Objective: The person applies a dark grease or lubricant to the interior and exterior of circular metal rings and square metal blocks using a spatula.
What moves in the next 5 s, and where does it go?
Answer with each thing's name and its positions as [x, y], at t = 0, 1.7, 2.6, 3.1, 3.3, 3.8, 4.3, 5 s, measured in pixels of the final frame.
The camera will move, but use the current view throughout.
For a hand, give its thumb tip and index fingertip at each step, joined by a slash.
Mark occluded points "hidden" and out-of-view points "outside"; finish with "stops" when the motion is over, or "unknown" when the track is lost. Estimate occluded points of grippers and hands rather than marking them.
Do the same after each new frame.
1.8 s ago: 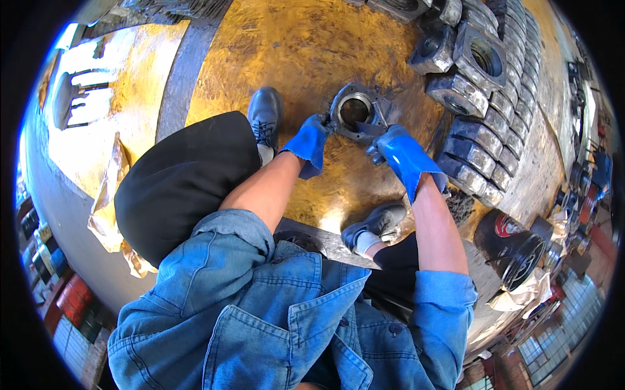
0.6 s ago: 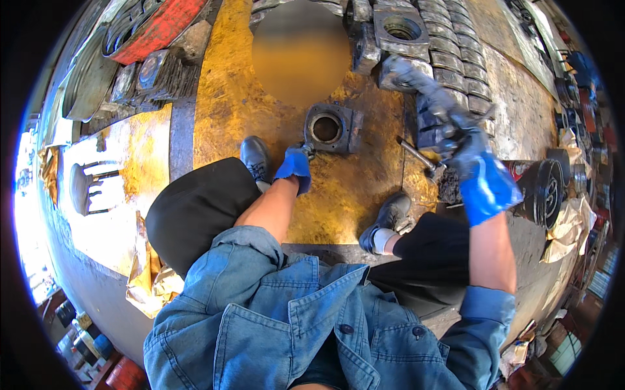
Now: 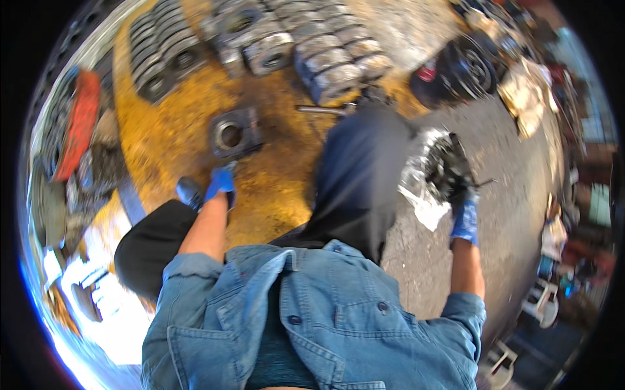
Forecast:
flat metal spatula with crossbar handle: [459, 171] [484, 183] [263, 160] [264, 166] [260, 165] [253, 142] [291, 69] [347, 45]
left hand: [230, 163]/[234, 163] [256, 179]/[247, 173] [247, 174]/[234, 155] [250, 175]/[238, 156] [249, 177]/[238, 157] [245, 173]/[237, 157] [249, 175]/[239, 164] [246, 176]/[235, 169]
right hand: [464, 173]/[454, 171] [479, 221]/[474, 206] [270, 174]/[270, 165] [264, 183]/[270, 185] [264, 180]/[272, 185] [264, 174]/[267, 174] [303, 75]/[297, 78] [375, 89]/[369, 86]

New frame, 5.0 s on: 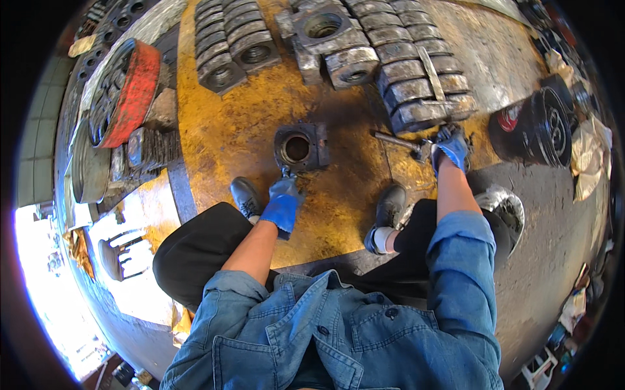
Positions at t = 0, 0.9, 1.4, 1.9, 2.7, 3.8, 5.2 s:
left hand: [303, 193]/[292, 182] [302, 194]/[291, 183] [304, 193]/[298, 182] [306, 184]/[303, 180] [307, 188]/[297, 174] [309, 190]/[298, 178] [304, 184]/[305, 179]
right hand: [453, 129]/[447, 124] [451, 173]/[450, 178] [465, 165]/[459, 163] [491, 118]/[489, 112] [378, 155]/[378, 157] [363, 155]/[367, 156] [363, 151]/[361, 154]

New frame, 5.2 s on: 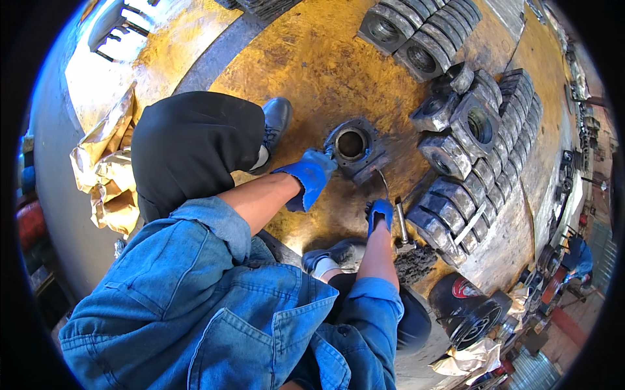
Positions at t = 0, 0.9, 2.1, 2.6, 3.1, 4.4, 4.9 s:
thin bent metal rod: [385, 182] [386, 185] [378, 178] [379, 177] [379, 178] [381, 206] [376, 200]
left hand: [326, 173]/[330, 169] [324, 174]/[328, 167] [326, 174]/[333, 169] [327, 124]/[326, 129] [331, 129]/[331, 129] [342, 140]/[340, 142] [335, 147]/[336, 143]
right hand: [377, 198]/[374, 198] [376, 193]/[374, 190] [369, 184]/[364, 185] [369, 181]/[364, 184] [372, 189]/[368, 190] [376, 224]/[372, 224] [370, 215]/[368, 215]

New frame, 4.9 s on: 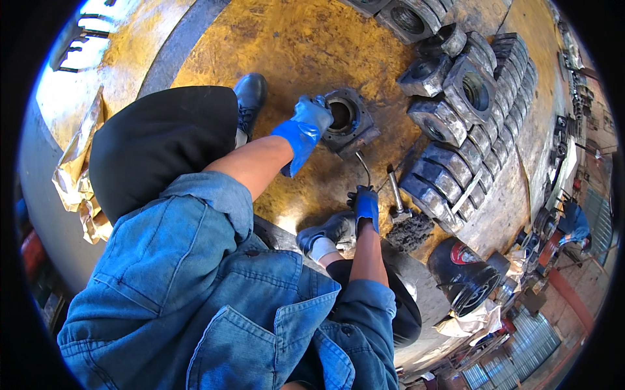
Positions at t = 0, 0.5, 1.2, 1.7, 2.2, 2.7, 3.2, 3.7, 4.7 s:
thin bent metal rod: [366, 170] [364, 169] [364, 170] [361, 163] [358, 160] [363, 168] [361, 163] [374, 175] hidden
left hand: [317, 118]/[318, 114] [312, 116]/[313, 113] [312, 119]/[316, 114] [315, 121]/[320, 115] [316, 119]/[319, 114] [316, 120]/[320, 115] [315, 119]/[318, 113] [315, 115]/[318, 112] [304, 120]/[308, 106]
right hand: [361, 186]/[359, 186] [356, 182]/[353, 183] [355, 183]/[353, 184] [351, 174]/[348, 175] [349, 171]/[346, 171] [354, 181]/[351, 181] [350, 176]/[348, 176] [370, 200]/[369, 203] [410, 256]/[404, 253]

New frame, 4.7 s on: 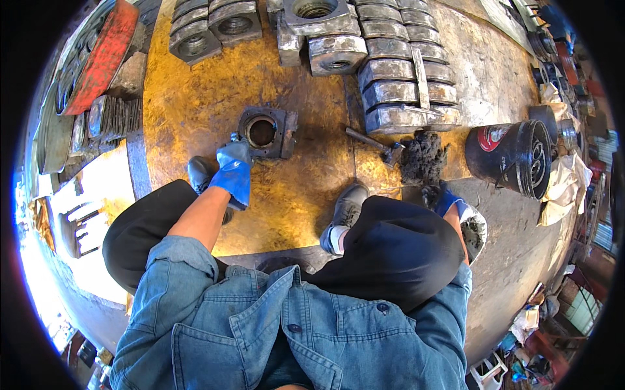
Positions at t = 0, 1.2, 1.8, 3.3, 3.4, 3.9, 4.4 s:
flat metal spatula with crossbar handle: [421, 80] [429, 72] [377, 77] [309, 169] [305, 168] stops
left hand: [245, 158]/[239, 146] [246, 154]/[242, 144] [235, 115]/[230, 96] [197, 55]/[209, 39] [195, 55]/[207, 39] [195, 61]/[209, 45] [193, 61]/[208, 47]
right hand: [440, 179]/[432, 182] [441, 88]/[438, 87] [400, 85]/[371, 70] [318, 191]/[315, 180] [316, 191]/[314, 180] [316, 185]/[314, 179] [307, 183]/[306, 173]

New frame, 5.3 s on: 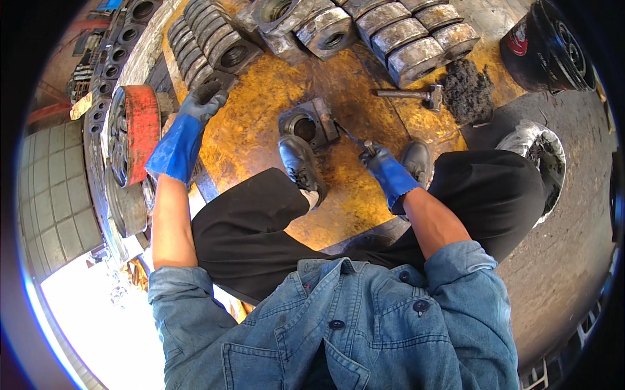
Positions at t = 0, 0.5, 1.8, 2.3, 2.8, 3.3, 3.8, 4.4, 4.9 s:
flat metal spatula with crossbar handle: [353, 136] [348, 128] [342, 109] [350, 25] hidden [533, 230] [547, 265] [319, 62] [295, 123]
left hand: [213, 101]/[219, 82] [210, 102]/[214, 85] [221, 105]/[224, 91] [232, 88]/[223, 82] [228, 83]/[226, 77] [222, 85]/[222, 77] [220, 100]/[218, 91] [224, 83]/[221, 78] [225, 72]/[225, 67]
right hand: [368, 141]/[366, 138] [359, 148]/[355, 144] [354, 130]/[355, 124] [369, 64]/[368, 38] [598, 140]/[589, 115] [528, 254]/[528, 252] [547, 275]/[545, 263] [373, 49]/[375, 44] [307, 115]/[314, 115]

